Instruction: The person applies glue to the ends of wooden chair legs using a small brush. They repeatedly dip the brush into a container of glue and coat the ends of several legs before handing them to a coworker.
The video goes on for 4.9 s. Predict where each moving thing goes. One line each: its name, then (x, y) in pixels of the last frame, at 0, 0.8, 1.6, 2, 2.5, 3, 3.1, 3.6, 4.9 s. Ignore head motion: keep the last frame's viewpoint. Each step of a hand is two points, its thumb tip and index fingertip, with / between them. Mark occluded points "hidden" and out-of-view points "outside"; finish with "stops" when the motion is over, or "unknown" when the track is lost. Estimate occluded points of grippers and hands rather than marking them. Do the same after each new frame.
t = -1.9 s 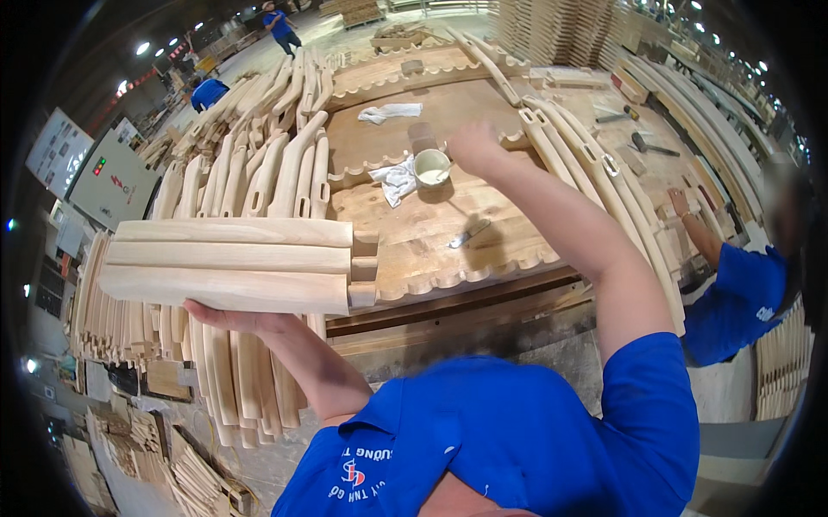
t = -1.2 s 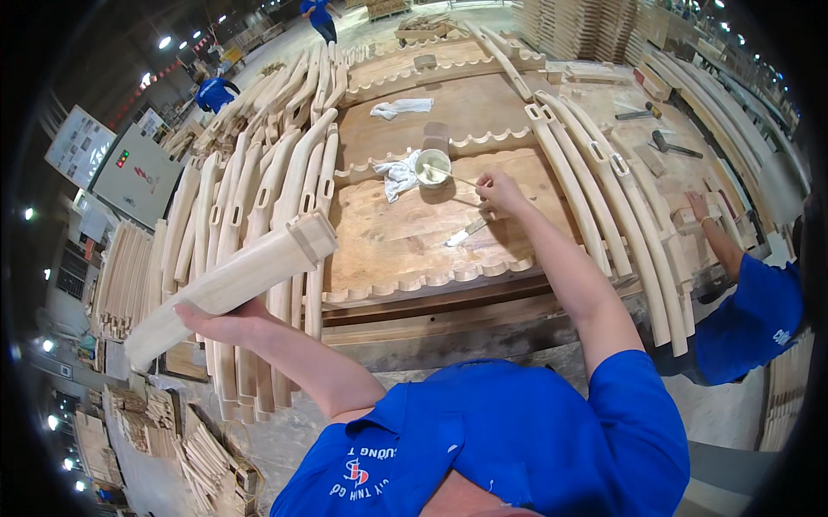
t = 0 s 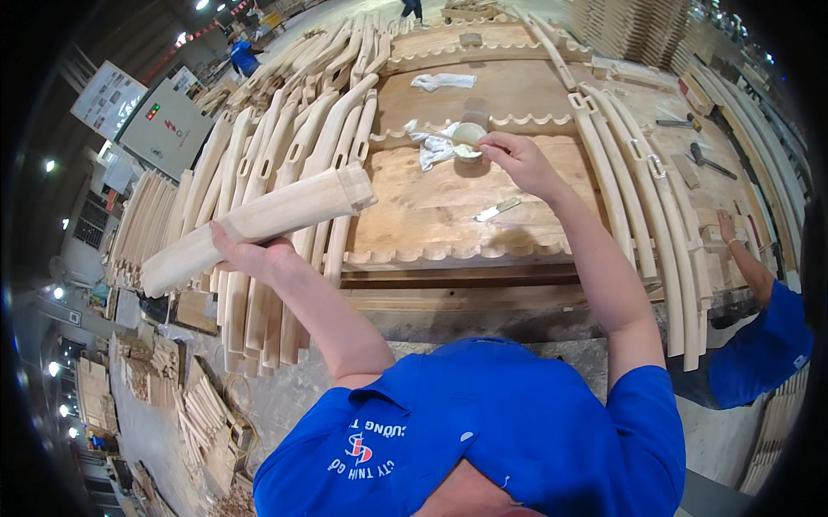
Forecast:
bundle of three curved wooden chair parts: (256, 224) (261, 226) (259, 226) (259, 221) (257, 220) (256, 221) (258, 220) (247, 226) (233, 283)
thin wooden glue brush: (461, 141) (415, 168) (424, 192) (413, 170) (423, 197) (412, 163) (411, 161) (415, 184) (444, 239)
left hand: (212, 221)/(214, 247) (205, 225)/(212, 230) (198, 231)/(205, 230) (198, 227)/(207, 221) (197, 224)/(207, 220) (196, 233)/(202, 228) (197, 232)/(203, 226) (184, 241)/(187, 226) (147, 268)/(146, 260)
right hand: (485, 149)/(481, 151) (446, 167)/(455, 164) (458, 178)/(473, 178) (437, 162)/(453, 159) (451, 182)/(459, 173) (441, 150)/(454, 146) (436, 151)/(447, 148) (439, 174)/(453, 168) (486, 243)/(493, 244)

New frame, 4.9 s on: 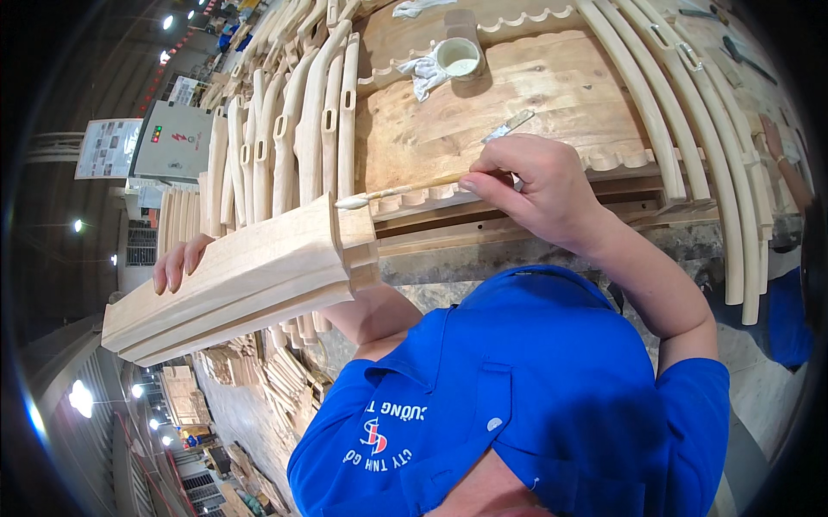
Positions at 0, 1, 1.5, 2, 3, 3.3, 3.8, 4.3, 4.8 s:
bundle of three curved wooden chair parts: (239, 279) (243, 282) (233, 283) (237, 285) (232, 277) (206, 279) (134, 259) (192, 242) (205, 219)
thin wooden glue brush: (420, 186) (427, 195) (436, 225) (426, 222) (443, 240) (503, 132) (468, 65) (478, 69) (481, 65)
left hand: (162, 296)/(158, 291) (159, 297)/(154, 291) (211, 348)/(150, 290) (221, 360)/(150, 301) (204, 344)/(152, 274) (189, 342)/(153, 306) (201, 263)/(136, 311) (217, 272)/(166, 288) (217, 260)/(170, 274)
right hand: (474, 180)/(486, 178) (467, 193)/(480, 190) (486, 214)/(499, 211) (462, 220)/(479, 214) (494, 219)/(507, 220) (516, 137)/(522, 137) (484, 45)/(481, 45) (509, 72)/(510, 76) (506, 64)/(509, 66)

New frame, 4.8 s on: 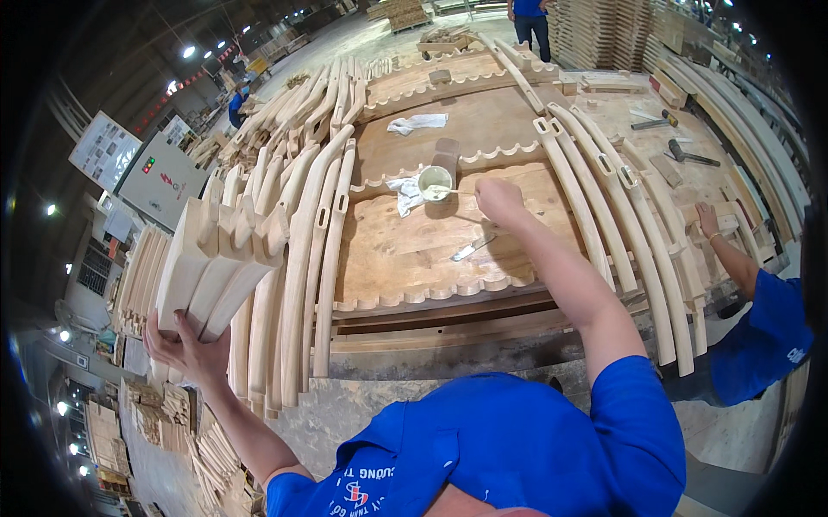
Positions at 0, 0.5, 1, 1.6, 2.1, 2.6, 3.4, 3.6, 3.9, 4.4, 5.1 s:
bundle of three curved wooden chair parts: (213, 269) (216, 279) (213, 278) (216, 269) (219, 267) (229, 276) (235, 283) (235, 281) stops
thin wooden glue brush: (459, 191) (455, 186) (452, 192) (464, 184) (453, 180) (372, 154) (390, 168) (386, 162) (390, 174) (407, 181) (416, 187)
left hand: (210, 311)/(173, 304) (216, 320)/(176, 316) (211, 319)/(172, 315) (213, 313)/(172, 310) (214, 306)/(181, 304) (225, 299)/(216, 291) (236, 303)/(236, 294) (237, 304)/(236, 294) (243, 306)/(242, 290) stops
right hand: (480, 192)/(481, 194) (472, 193)/(474, 192) (468, 197)/(471, 198) (474, 191)/(477, 190) (468, 183)/(469, 182) (414, 136)/(416, 135) (434, 150)/(437, 142) (423, 152)/(429, 145) (425, 160)/(431, 155) (443, 169)/(450, 161) (441, 176)/(449, 169)

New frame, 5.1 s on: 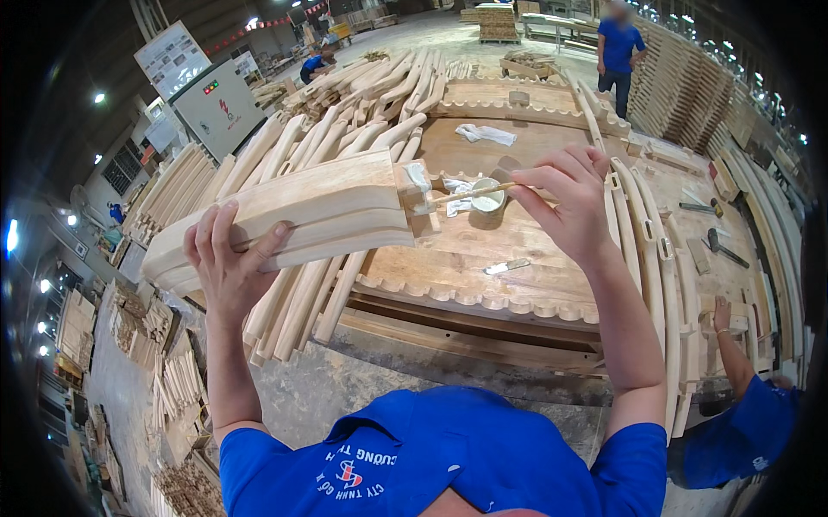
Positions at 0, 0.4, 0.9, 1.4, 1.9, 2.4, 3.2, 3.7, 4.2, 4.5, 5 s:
bundle of three curved wooden chair parts: (287, 216) (294, 216) (295, 215) (301, 215) (303, 210) (300, 210) (299, 212) (308, 220) (308, 221) (315, 227) (342, 254)
thin wooden glue brush: (489, 190) (482, 184) (488, 180) (489, 196) (492, 195) (489, 200) (512, 207) (493, 172) (502, 184) (508, 190) (513, 196)
left hand: (277, 244)/(287, 223) (282, 243)/(292, 223) (283, 242)/(293, 224) (286, 245)/(301, 224) (282, 244)/(295, 221) (277, 246)/(294, 217) (284, 243)/(298, 223) (296, 246)/(310, 228) (291, 249)/(311, 231) (291, 258)/(313, 231) (306, 313)/(329, 237)
right hand: (515, 188)/(524, 184) (513, 187)/(522, 183) (510, 184)/(521, 182) (511, 196)/(520, 192) (517, 194)/(525, 192) (511, 202)/(518, 199) (540, 204)/(547, 199) (532, 172)/(541, 175) (536, 181)/(547, 185) (542, 185)/(553, 188) (546, 193)/(553, 194)

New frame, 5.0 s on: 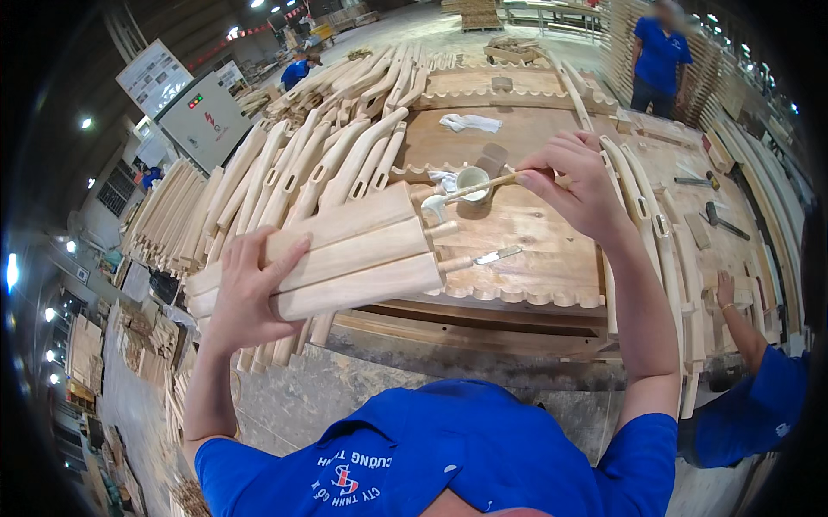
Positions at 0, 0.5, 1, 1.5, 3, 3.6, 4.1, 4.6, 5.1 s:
bundle of three curved wooden chair parts: (323, 258) (388, 318) (405, 345) hidden hidden hidden hidden hidden hidden
thin wooden glue brush: (489, 185) (508, 245) (509, 258) (484, 272) (476, 272) (491, 261) (468, 259) (469, 262) (475, 244)
left hand: (294, 320)/(308, 243) (347, 382)/(359, 302) (347, 407)/(370, 328) unknown
right hand: (524, 179)/(531, 180) (536, 237)/(544, 237) (544, 249)/(552, 246) (501, 256)/(515, 254) (487, 267)/(495, 258) (503, 254)/(514, 247) (478, 249)/(490, 241) (480, 252)/(491, 245) (492, 232)/(503, 224)

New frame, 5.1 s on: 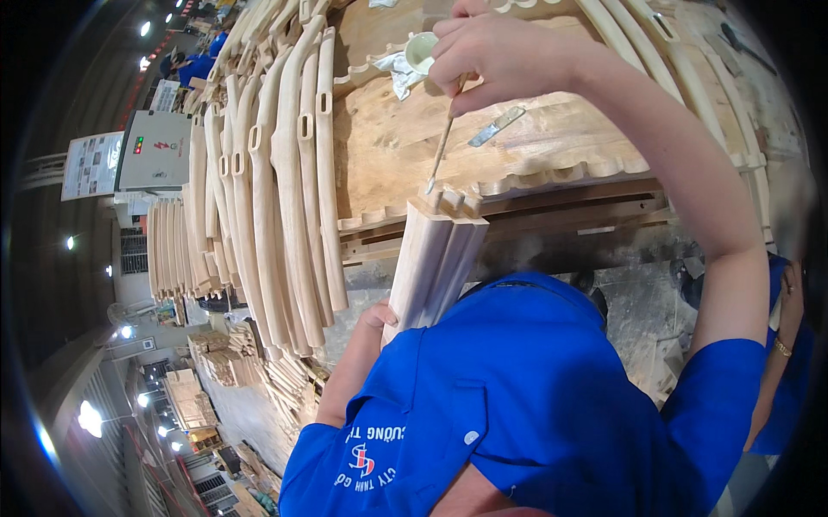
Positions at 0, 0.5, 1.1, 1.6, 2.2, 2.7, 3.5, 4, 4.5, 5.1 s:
bundle of three curved wooden chair parts: hidden hidden hidden hidden hidden hidden hidden (736, 109) (734, 119) (739, 126)
thin wooden glue brush: (445, 136) (435, 150) (464, 151) (462, 149) (498, 125) (678, 63) hidden hidden hidden (783, 386)
right hand: (462, 110)/(474, 92) (448, 124)/(461, 108) (479, 123)/(485, 106) (485, 120)/(498, 114) (521, 120)/(528, 112) (669, 34)/(664, 71) unknown

